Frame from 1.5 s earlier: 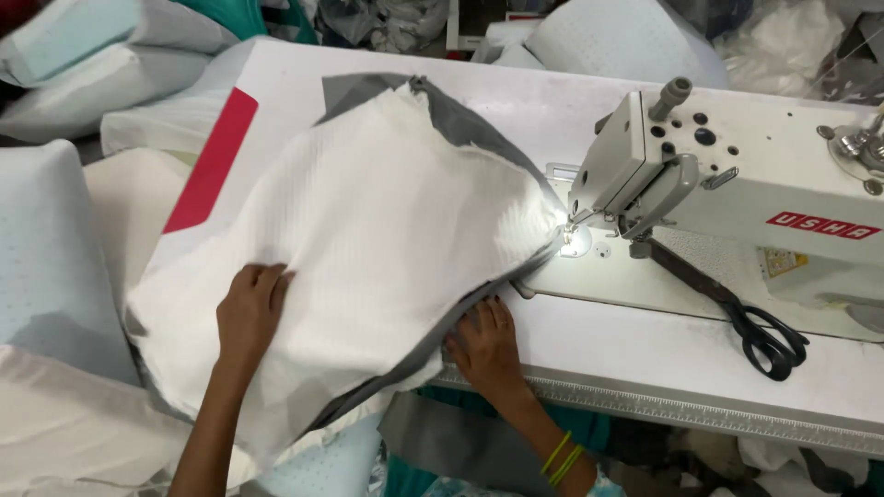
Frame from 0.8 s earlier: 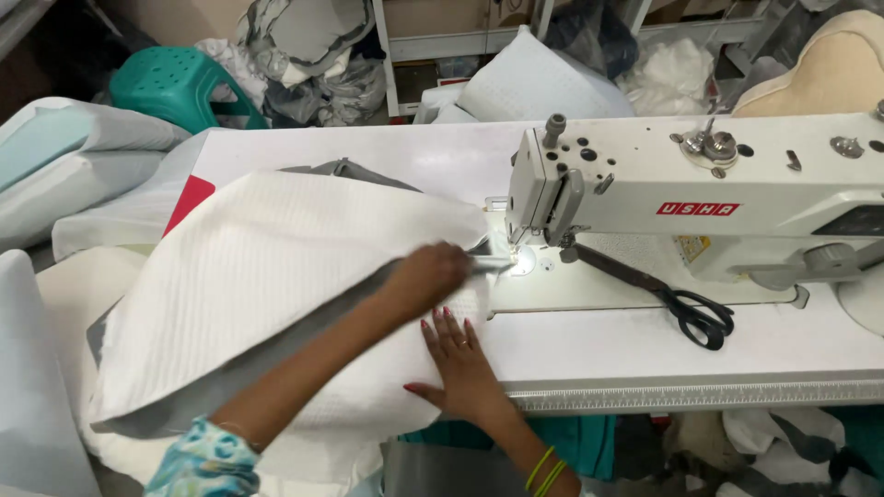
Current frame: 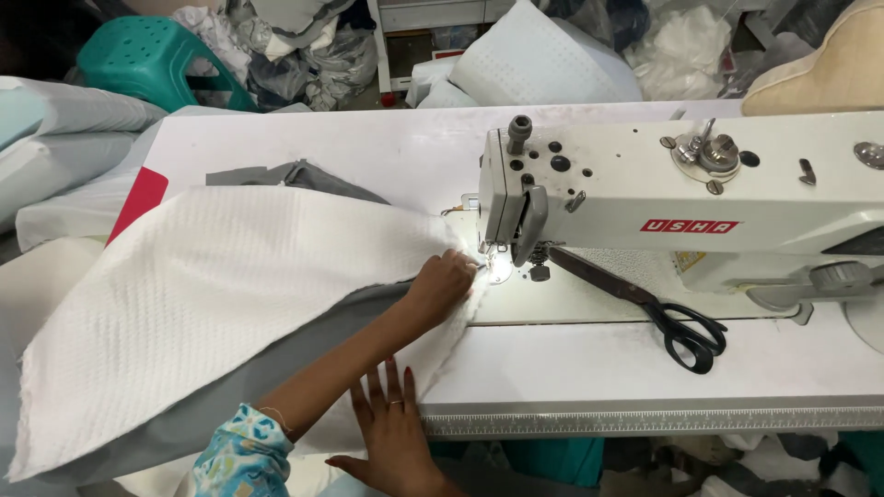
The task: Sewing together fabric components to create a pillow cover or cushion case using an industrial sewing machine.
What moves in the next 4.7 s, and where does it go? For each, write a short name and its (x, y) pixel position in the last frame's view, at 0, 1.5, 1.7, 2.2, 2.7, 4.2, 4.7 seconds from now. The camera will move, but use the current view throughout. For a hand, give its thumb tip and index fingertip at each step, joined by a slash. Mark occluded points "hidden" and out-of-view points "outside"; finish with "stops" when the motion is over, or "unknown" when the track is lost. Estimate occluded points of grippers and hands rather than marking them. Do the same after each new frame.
white quilted pillow cover with grey fabric band: (242, 311) (251, 310) (261, 310) (265, 303) (268, 296) (272, 310) (272, 321)
left hand: (460, 279)/(457, 278) (471, 292)/(479, 269) (473, 290)/(480, 267) (472, 288)/(479, 266) (472, 287)/(478, 266) (473, 304)/(477, 279) (442, 315)/(439, 294)
right hand: (327, 462)/(357, 374) (503, 290)/(490, 266) (500, 286)/(491, 265) (497, 282)/(489, 259) (494, 280)/(485, 259) (446, 383)/(467, 329) (412, 433)/(431, 370)

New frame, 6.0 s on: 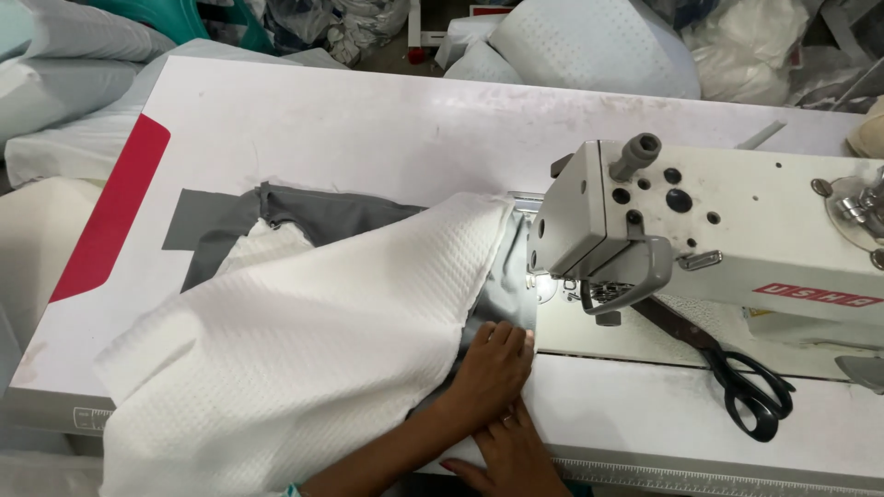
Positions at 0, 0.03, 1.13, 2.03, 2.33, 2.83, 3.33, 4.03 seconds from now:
white quilted pillow cover with grey fabric band: (331, 331) (332, 332) (337, 402) (347, 336) (345, 333) (339, 337) (335, 338) (349, 318)
left hand: (522, 363)/(528, 332) (522, 358)/(527, 328) outside (397, 346)/(376, 311) (382, 328)/(376, 322) (457, 385)/(457, 361) (512, 438)/(510, 413) (502, 377)/(499, 336)
right hand: (447, 464)/(465, 408) (448, 462)/(466, 406) (508, 468)/(511, 460) (534, 411)/(523, 388) (537, 384)/(512, 370) (540, 385)/(517, 376) (565, 391)/(539, 380) (558, 407)/(537, 392)

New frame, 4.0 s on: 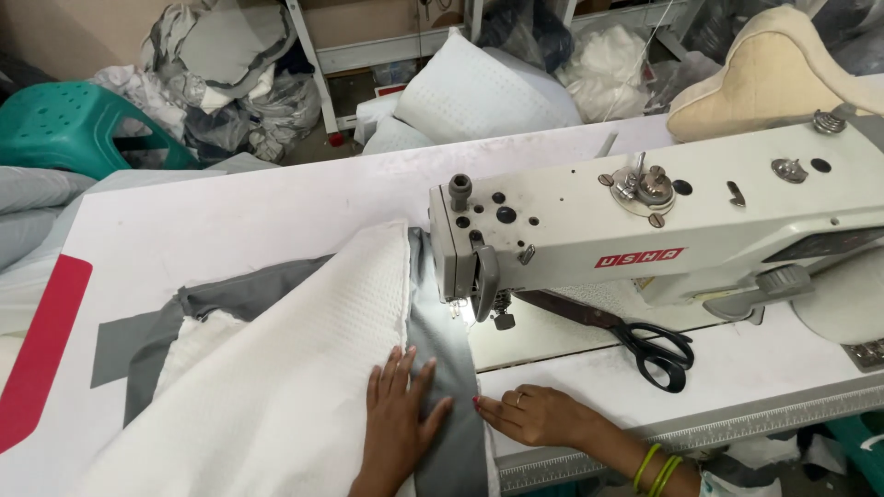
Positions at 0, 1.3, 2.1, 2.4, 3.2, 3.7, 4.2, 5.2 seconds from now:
white quilted pillow cover with grey fabric band: (290, 380) (283, 341) (294, 367) (298, 385) outside (274, 412) (289, 347) (265, 446)
left hand: (444, 398)/(433, 361) (442, 377)/(437, 336) outside outside outside unknown
right hand: (503, 414)/(481, 404) (496, 384)/(471, 367) outside/(507, 492) outside/(483, 489) outside outside outside/(521, 465) outside

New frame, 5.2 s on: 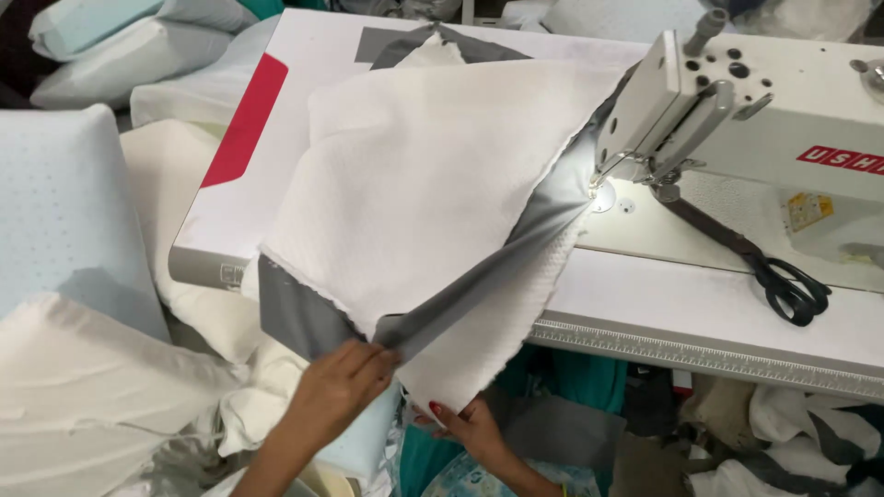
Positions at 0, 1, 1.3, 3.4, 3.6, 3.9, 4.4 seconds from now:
white quilted pillow cover with grey fabric band: (428, 207) (401, 228) (421, 234) (467, 148) (467, 148) (469, 152) (460, 171)
black tailor's scissors: (750, 253) (750, 253) (750, 253) (750, 253) (750, 253) (659, 332) (560, 419)
left hand: (388, 372)/(391, 355) (407, 411)/(405, 400) (455, 452)/(457, 435) (374, 294)/(357, 278) (398, 326)/(393, 324) (436, 333)/(435, 337) (441, 343)/(433, 356)
right hand: (438, 406)/(429, 405) (472, 436)/(469, 430) (486, 372)/(486, 345) (740, 328)/(734, 302) (719, 353)/(711, 327) unknown

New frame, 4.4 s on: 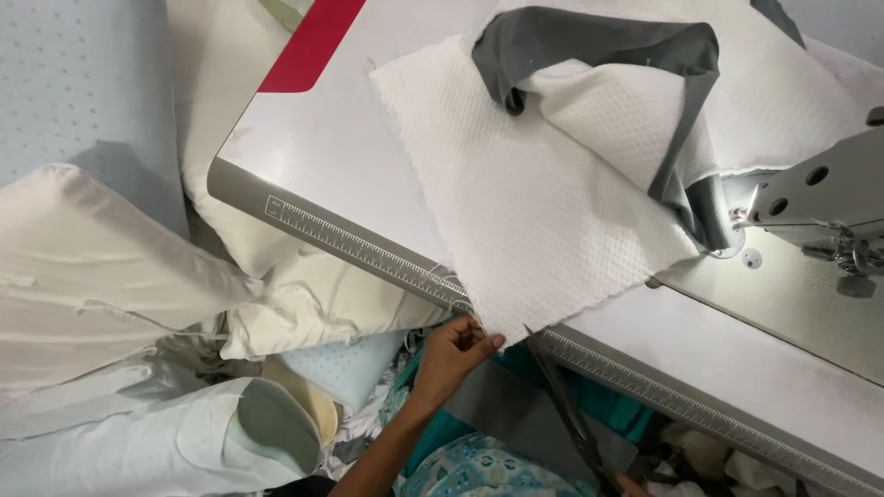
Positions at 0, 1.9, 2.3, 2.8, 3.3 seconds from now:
white quilted pillow cover with grey fabric band: (594, 152) (604, 144) (613, 133) (613, 134) (622, 140)
black tailor's scissors: (581, 435) (536, 307) (568, 319) (564, 287) (576, 277)
left hand: (500, 339)/(485, 347) (511, 355)/(505, 351) (511, 356)/(498, 352) (511, 355)/(504, 350) (518, 360)/(503, 357)
right hand: (605, 493)/(591, 472) (564, 421)/(549, 456) (550, 364)/(544, 402) (538, 333)/(535, 362) (544, 305)/(536, 342)

